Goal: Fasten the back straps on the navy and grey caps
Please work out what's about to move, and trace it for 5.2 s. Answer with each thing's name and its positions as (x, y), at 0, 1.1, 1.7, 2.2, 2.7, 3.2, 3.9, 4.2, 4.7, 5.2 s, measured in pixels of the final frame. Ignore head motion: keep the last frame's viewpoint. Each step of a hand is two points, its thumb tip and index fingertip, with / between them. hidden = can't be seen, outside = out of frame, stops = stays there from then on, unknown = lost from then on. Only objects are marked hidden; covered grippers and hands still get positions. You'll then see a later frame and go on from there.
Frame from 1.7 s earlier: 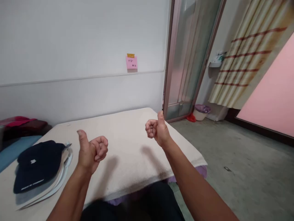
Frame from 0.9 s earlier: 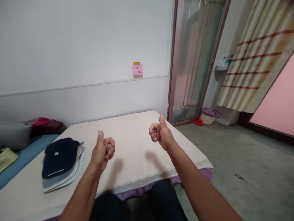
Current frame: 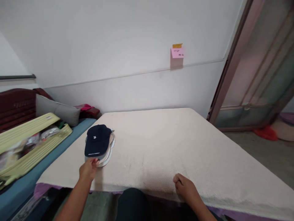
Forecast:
navy baseball cap: (98, 140) (141, 125) (170, 147) (170, 161) (174, 169) (173, 171) (170, 170) (174, 167) (179, 173) (177, 174)
left hand: (92, 154)/(92, 153) (137, 138)/(137, 134) (168, 162)/(165, 156) (148, 149)/(154, 147) (162, 170)/(165, 162) (163, 163)/(166, 159) (161, 155)/(164, 155) (163, 152)/(164, 151) (175, 160)/(178, 162) (172, 158)/(176, 160)
right hand: (178, 182)/(175, 184) (167, 164)/(166, 162) unknown

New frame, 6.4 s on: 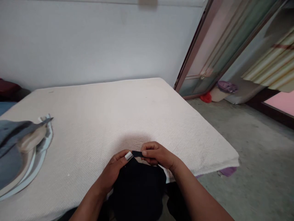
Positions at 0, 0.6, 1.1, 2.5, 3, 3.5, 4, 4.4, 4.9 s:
navy baseball cap: (138, 189) (140, 191) (140, 195) (140, 197) (141, 198) (139, 197) (142, 205) (142, 202) (142, 201)
left hand: (131, 155)/(137, 155) (135, 158)/(138, 159) (137, 161)/(139, 167) (139, 164)/(141, 163) (138, 165)/(135, 168) (131, 162)/(128, 167) (135, 165)/(134, 176) (134, 163)/(133, 172) (137, 167)/(132, 173)
right hand: (142, 153)/(144, 157) (143, 156)/(142, 159) (143, 161)/(145, 164) (142, 164)/(137, 159) (141, 166)/(138, 160) (146, 162)/(147, 163) (142, 167)/(144, 169) (146, 166)/(143, 164) (144, 164)/(140, 160)

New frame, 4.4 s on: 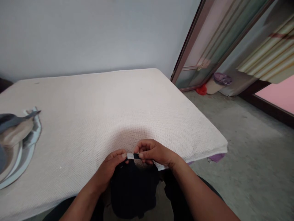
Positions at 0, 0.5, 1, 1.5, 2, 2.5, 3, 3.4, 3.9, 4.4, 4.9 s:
navy baseball cap: (134, 188) (134, 188) (134, 188) (135, 189) (135, 189) (136, 190) (136, 191) (136, 191) (136, 191) (128, 177) (121, 161)
left hand: (127, 153)/(125, 162) (129, 157)/(125, 163) (128, 159)/(123, 164) (130, 164)/(126, 165) (129, 159)/(125, 165) (125, 151)/(127, 164) (132, 159)/(125, 165) (133, 163)/(127, 162) (132, 163)/(132, 159) (112, 143)/(113, 143) (99, 138)/(105, 135)
right hand: (139, 156)/(136, 154) (136, 154)/(133, 151) (143, 148)/(140, 149) (138, 154)/(136, 152) (134, 157)/(133, 155) (134, 162)/(133, 159) (133, 164)/(132, 160) (134, 162)/(130, 158) (135, 161)/(136, 159) (140, 148)/(139, 148) (144, 134)/(138, 135)

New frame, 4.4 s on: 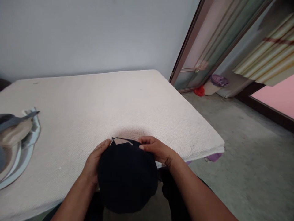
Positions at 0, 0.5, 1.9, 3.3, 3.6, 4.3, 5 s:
navy baseball cap: (127, 177) (121, 160) (129, 116) (166, 90) stops
left hand: (112, 143)/(113, 143) (99, 138)/(105, 135) (102, 128)/(111, 124) (62, 147)/(57, 147) (7, 174)/outside outside outside
right hand: (140, 148)/(139, 148) (144, 134)/(138, 135) (156, 120)/(154, 121) unknown

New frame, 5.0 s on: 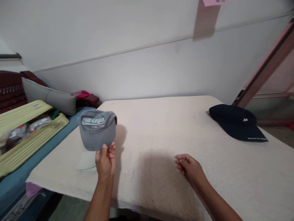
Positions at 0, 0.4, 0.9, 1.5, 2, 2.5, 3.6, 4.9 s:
grey baseball cap with white lettering: (97, 130) (156, 147) (201, 171) (180, 193) (206, 220) (203, 217) outside outside
left hand: (107, 145)/(106, 146) (159, 166)/(155, 164) (202, 212)/(196, 204) (153, 170)/(152, 166) (180, 200)/(180, 188) (182, 174)/(182, 172) (191, 175)/(192, 176) (196, 180)/(197, 181)
right hand: (178, 159)/(177, 158) (188, 153)/(178, 153) (218, 156)/(213, 151) (225, 175)/(211, 171) (232, 199)/(219, 191) (228, 178)/(223, 172) (199, 173)/(197, 177) (200, 181)/(203, 190)

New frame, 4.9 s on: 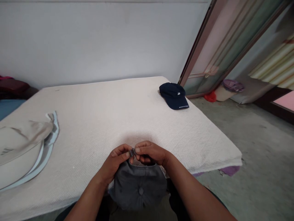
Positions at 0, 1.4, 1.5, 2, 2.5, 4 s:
right hand: (136, 151)/(138, 158) (135, 150)/(137, 157) (135, 150)/(137, 157) (134, 152)/(136, 158) (135, 152)/(137, 155) (135, 145)/(138, 149)

